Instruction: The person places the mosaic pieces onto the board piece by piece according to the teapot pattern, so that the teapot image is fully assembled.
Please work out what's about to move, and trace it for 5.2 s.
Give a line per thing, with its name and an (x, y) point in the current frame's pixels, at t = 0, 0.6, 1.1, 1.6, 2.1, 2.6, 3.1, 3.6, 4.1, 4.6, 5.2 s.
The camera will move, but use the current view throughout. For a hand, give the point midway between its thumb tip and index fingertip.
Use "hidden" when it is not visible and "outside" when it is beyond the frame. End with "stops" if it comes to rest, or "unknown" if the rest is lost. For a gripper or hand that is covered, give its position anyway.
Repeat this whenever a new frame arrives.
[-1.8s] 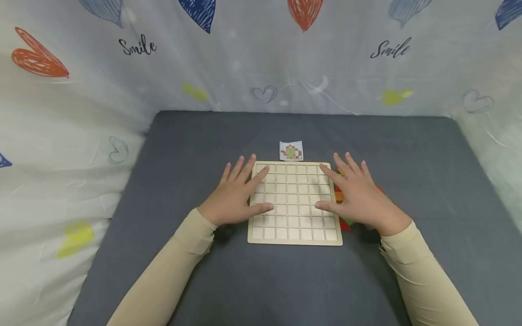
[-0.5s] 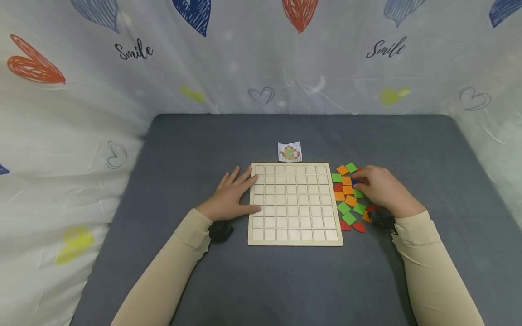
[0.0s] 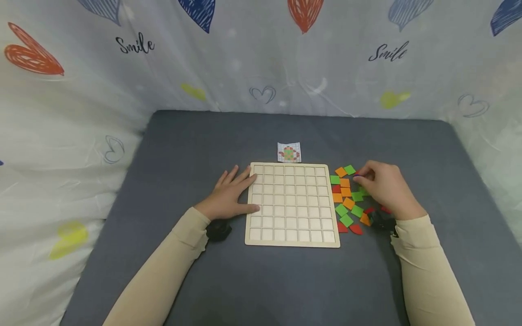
blue semicircle tile: (356, 176) (313, 165) (294, 165) (290, 168) (290, 172) stops
orange square tile: (341, 172) (341, 172) (341, 172) (341, 172) (341, 172) (341, 172) (341, 172) (341, 172) (342, 169) (342, 169) (335, 161)
right hand: (354, 178) (313, 165) (295, 165) (289, 169) (290, 172) (289, 172) (320, 163) (338, 167) (340, 170) (340, 169) (335, 161)

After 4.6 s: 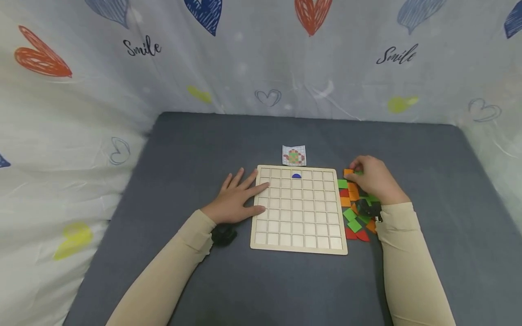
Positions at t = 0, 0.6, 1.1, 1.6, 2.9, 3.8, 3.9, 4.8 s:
orange square tile: (348, 173) (341, 165) (309, 178) (297, 184) stops
right hand: (346, 174) (341, 165) (310, 177) (296, 183) (301, 180) (341, 190) stops

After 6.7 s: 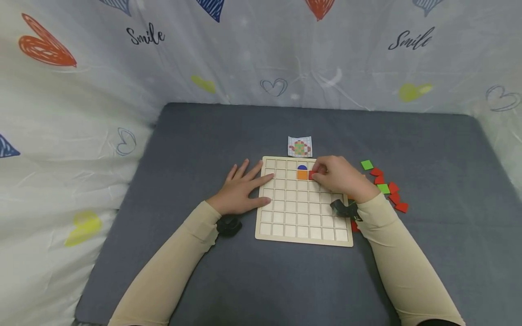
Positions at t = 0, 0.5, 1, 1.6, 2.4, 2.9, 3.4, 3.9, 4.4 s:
red quarter-circle tile: (355, 227) (355, 227) (355, 227) (355, 227) (355, 227) (355, 224) (356, 218) (336, 200) (309, 182)
right hand: (311, 176) (310, 177) (312, 174) (334, 177) (348, 214) (351, 230) (352, 224) (334, 204) (307, 186)

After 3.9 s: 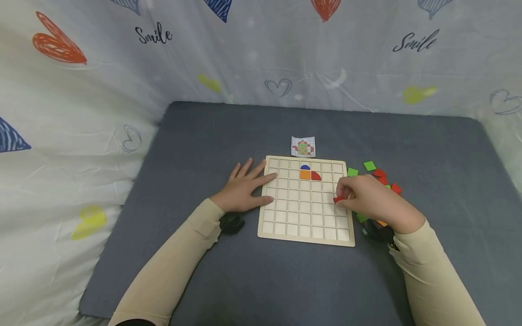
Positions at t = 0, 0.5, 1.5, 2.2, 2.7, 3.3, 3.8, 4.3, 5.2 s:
red quarter-circle tile: (338, 199) (312, 182) (293, 174) stops
right hand: (337, 203) (310, 185) (291, 171) (292, 171) (293, 172) (292, 174) (297, 166) (324, 171) (347, 170)

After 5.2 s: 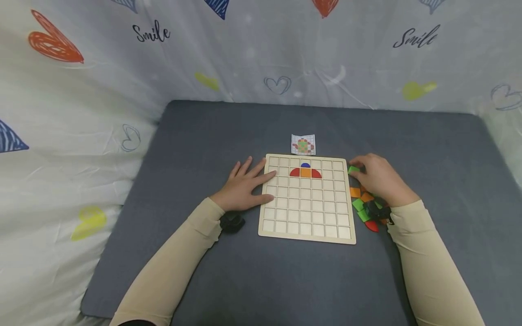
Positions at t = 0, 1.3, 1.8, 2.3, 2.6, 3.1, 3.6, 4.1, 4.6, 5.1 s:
green square tile: (354, 170) (317, 182) stops
green square tile: (370, 163) (370, 163) (370, 163) (370, 163) (370, 163) (370, 163) (370, 163) (370, 163) (368, 164) (359, 165)
right hand: (347, 168) (315, 183) (314, 183) (313, 182) (313, 183) (330, 173) (361, 164) (366, 164) (365, 164) (355, 165)

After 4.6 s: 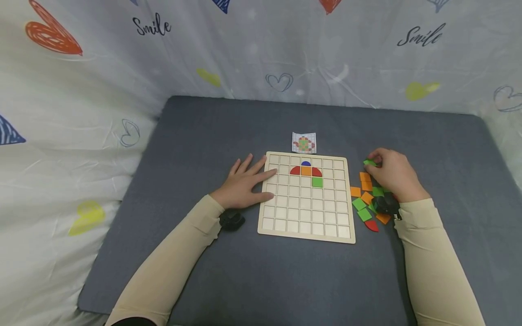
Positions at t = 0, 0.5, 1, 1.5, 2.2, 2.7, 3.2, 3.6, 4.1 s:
green square tile: (369, 163) (359, 164) (336, 169) (313, 178) (305, 183) stops
right hand: (366, 163) (356, 164) (332, 170) (309, 181) (302, 185) (301, 184) (303, 186) (313, 184) (341, 179)

